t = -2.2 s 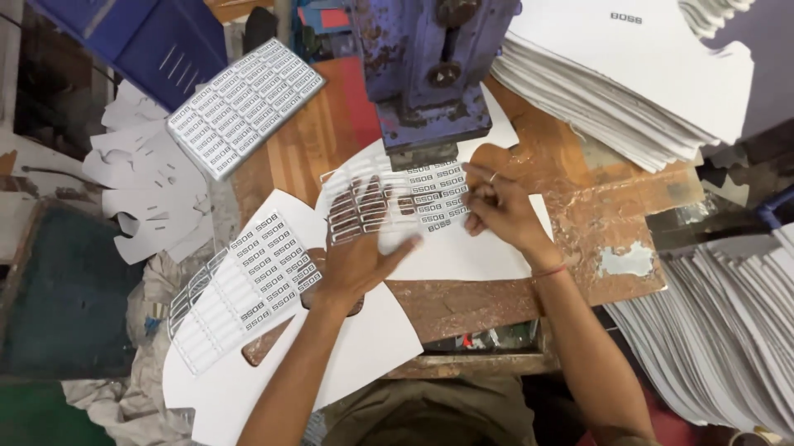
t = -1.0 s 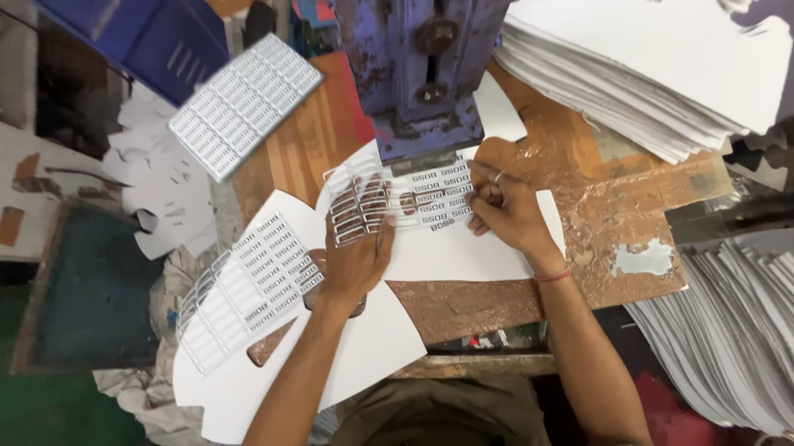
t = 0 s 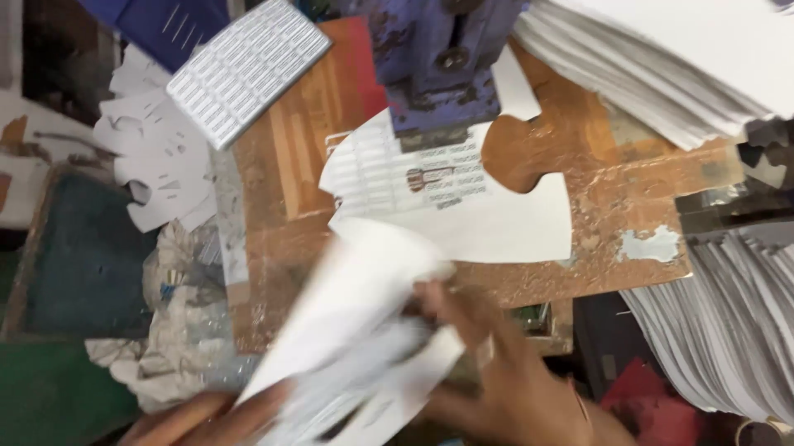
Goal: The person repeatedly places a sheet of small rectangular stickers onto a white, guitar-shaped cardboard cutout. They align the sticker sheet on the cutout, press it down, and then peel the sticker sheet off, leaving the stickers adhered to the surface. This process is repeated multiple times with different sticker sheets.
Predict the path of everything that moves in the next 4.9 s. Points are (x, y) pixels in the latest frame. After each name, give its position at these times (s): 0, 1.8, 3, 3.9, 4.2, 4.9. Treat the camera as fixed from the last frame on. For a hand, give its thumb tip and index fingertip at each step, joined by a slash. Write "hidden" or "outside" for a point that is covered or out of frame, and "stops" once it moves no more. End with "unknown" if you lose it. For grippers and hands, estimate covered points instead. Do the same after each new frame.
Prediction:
white cardboard cutout: (354, 334) (144, 161) stops
white cardboard cutout: (449, 192) (371, 207) (292, 297) stops
white cardboard cutout: (689, 35) outside (451, 184) (442, 187) (430, 196) (434, 187)
clear BOSS sticker sheet: (347, 378) (649, 229) (649, 229) (683, 266) (396, 209) (413, 121)
clear BOSS sticker sheet: (407, 173) (336, 206) (238, 311) stops
left hand: (267, 445)/(270, 403) (334, 233)/(304, 193) (396, 164)/(340, 113) (416, 209)/(405, 164) (413, 213)/(401, 161) (425, 209)/(393, 152)
right hand: (419, 391)/(432, 289) (728, 51)/(741, 30) (461, 158)/(480, 108) (717, 284)/(723, 267) (486, 226)/(481, 202) (485, 116)/(485, 102)

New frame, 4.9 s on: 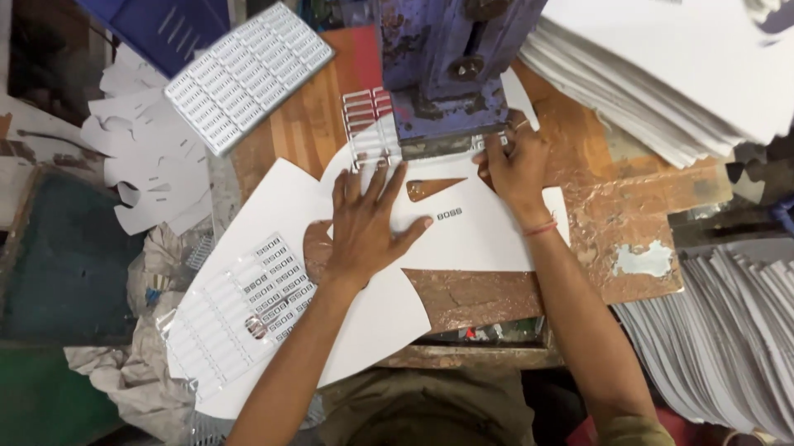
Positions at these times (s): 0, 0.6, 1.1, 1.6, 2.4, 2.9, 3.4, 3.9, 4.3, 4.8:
white cardboard cutout: (292, 301) (292, 301) (292, 301) (292, 301) (413, 269) (404, 270) (145, 155) stops
white cardboard cutout: (444, 198) (447, 198) (449, 197) (452, 192) (440, 179) (440, 179) (440, 179) (402, 204) (280, 319) (288, 315)
white cardboard cutout: (670, 43) (670, 43) (670, 43) (670, 43) (670, 43) (670, 43) (670, 43) (670, 43) outside (458, 259)
clear BOSS sticker sheet: (422, 134) (425, 132) (426, 132) (429, 124) (409, 125) (409, 125) (409, 125) (361, 130) (230, 261) (238, 264)
clear BOSS sticker sheet: (238, 316) (238, 316) (238, 316) (238, 316) (374, 295) (375, 385) (568, 233) (616, 267) stops
left hand: (430, 220)/(401, 162) (430, 221)/(401, 162) (430, 221)/(401, 162) (420, 222)/(401, 165) (388, 262)/(393, 244) (373, 246)/(383, 221) (197, 265)/(179, 241) (372, 198)/(360, 158) (261, 328)/(229, 286) (438, 262)/(391, 190)
right hand: (491, 133)/(491, 119) (491, 135)/(493, 115) (493, 132)/(494, 114) (494, 133)/(498, 110) (432, 252)/(425, 239) (456, 334)/(453, 325) (629, 236)/(643, 225) (595, 96)/(621, 63) (755, 51)/(742, 48) (523, 283)/(538, 254)

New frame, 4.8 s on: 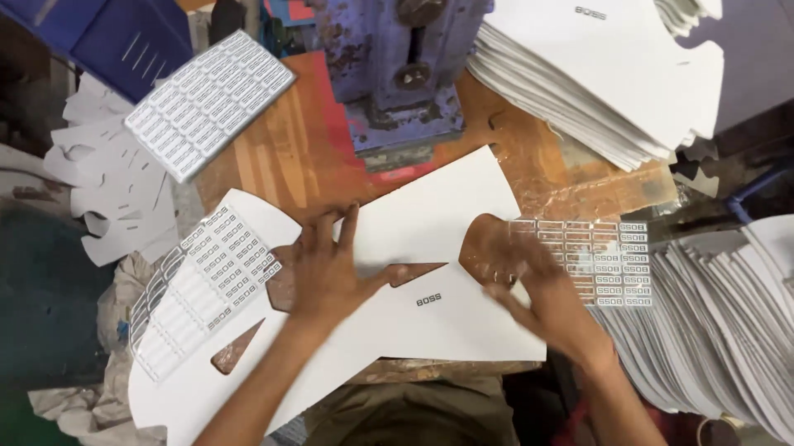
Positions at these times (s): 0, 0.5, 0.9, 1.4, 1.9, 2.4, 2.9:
white cardboard cutout: (422, 273) (413, 221) (412, 218) (409, 218) (415, 218) stops
clear BOSS sticker sheet: (581, 263) (581, 263) (602, 275) (367, 237) (371, 196) stops
left hand: (404, 277)/(356, 211) (388, 203)/(334, 153) (385, 236)/(370, 194) (394, 247)/(369, 195) (358, 219)/(353, 192) stops
right hand: (488, 291)/(502, 262) (452, 199)/(470, 153) (647, 279)/(664, 282) (446, 257)/(445, 229) (435, 196)/(438, 163) (435, 189)/(439, 157) (434, 190)/(440, 159)

